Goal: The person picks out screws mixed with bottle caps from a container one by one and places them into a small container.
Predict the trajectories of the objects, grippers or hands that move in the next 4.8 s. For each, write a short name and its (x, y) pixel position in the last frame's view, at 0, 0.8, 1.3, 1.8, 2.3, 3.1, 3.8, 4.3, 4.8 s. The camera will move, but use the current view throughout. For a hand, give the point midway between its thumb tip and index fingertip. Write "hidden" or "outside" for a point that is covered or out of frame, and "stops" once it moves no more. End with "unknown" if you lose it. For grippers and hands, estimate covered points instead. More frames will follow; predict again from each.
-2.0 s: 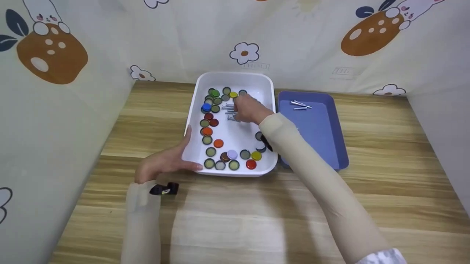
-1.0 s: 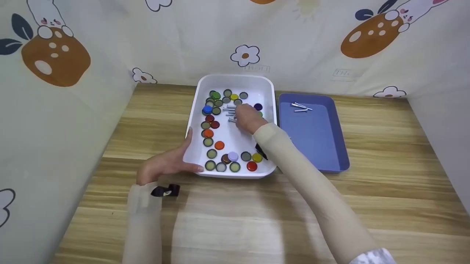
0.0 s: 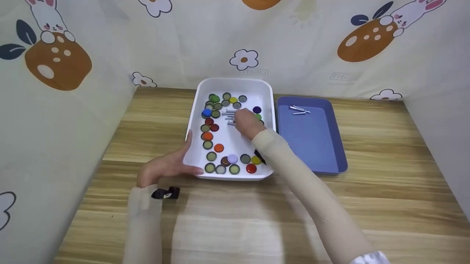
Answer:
short silver screw: (233, 125) (233, 125) (233, 125) (235, 125) (237, 119) (240, 110) (259, 104) (271, 107) (282, 107)
right hand: (235, 124) (235, 123) (235, 123) (237, 123) (237, 120) (243, 111) (262, 107) (275, 110) (285, 111)

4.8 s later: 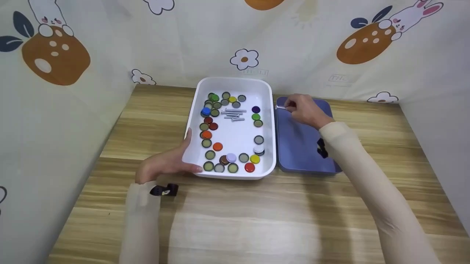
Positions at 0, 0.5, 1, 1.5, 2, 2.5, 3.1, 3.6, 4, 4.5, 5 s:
short silver screw: (281, 107) (293, 111) (300, 116) (302, 119) (301, 122) (298, 121) stops
right hand: (284, 111) (295, 115) (303, 119) (304, 122) (304, 123) (300, 123) (299, 117) (299, 116) (295, 112) (288, 104) (278, 98)

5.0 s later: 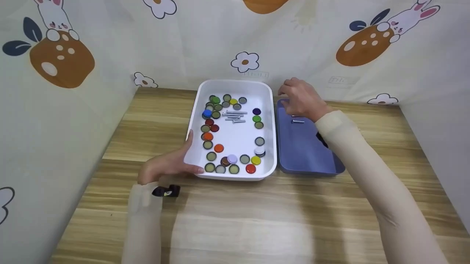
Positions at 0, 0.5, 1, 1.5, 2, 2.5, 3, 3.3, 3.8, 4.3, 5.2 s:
right hand: (278, 100) (264, 99) (252, 105) (246, 110) (241, 114) (239, 117) (236, 119) (235, 118) (233, 114) (236, 113) (244, 120)

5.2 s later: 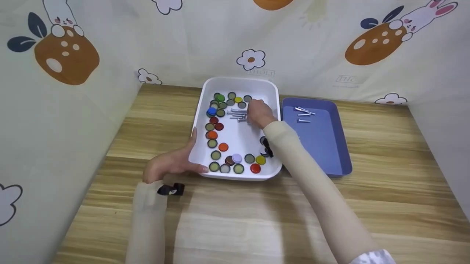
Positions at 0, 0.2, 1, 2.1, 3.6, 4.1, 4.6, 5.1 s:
short silver screw: (244, 121) (244, 121) (243, 121) (245, 119) (251, 106) (255, 106) (267, 101) (275, 101)
right hand: (249, 119) (249, 121) (247, 121) (247, 116) (254, 107) (258, 107) (270, 104) (279, 105)

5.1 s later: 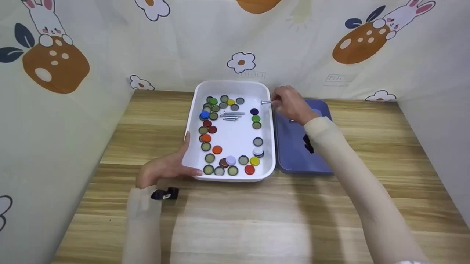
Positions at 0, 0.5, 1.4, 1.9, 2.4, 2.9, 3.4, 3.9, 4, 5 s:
short silver screw: (267, 102) (275, 102) (287, 109) (292, 114) (295, 119) (294, 123) (296, 126) (297, 125) (297, 125) hidden
right hand: (270, 106) (279, 106) (289, 112) (295, 116) (298, 122) (298, 125) (300, 128) (300, 128) (300, 128) (292, 121)

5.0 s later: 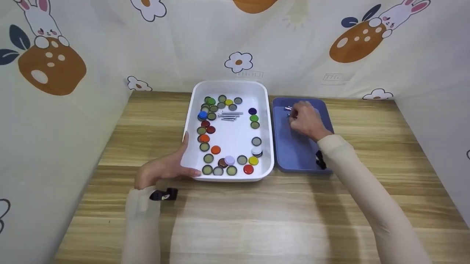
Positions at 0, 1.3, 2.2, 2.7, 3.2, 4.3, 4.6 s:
right hand: (290, 120) (282, 117) (267, 114) (250, 115) (246, 116) (235, 108) (233, 107)

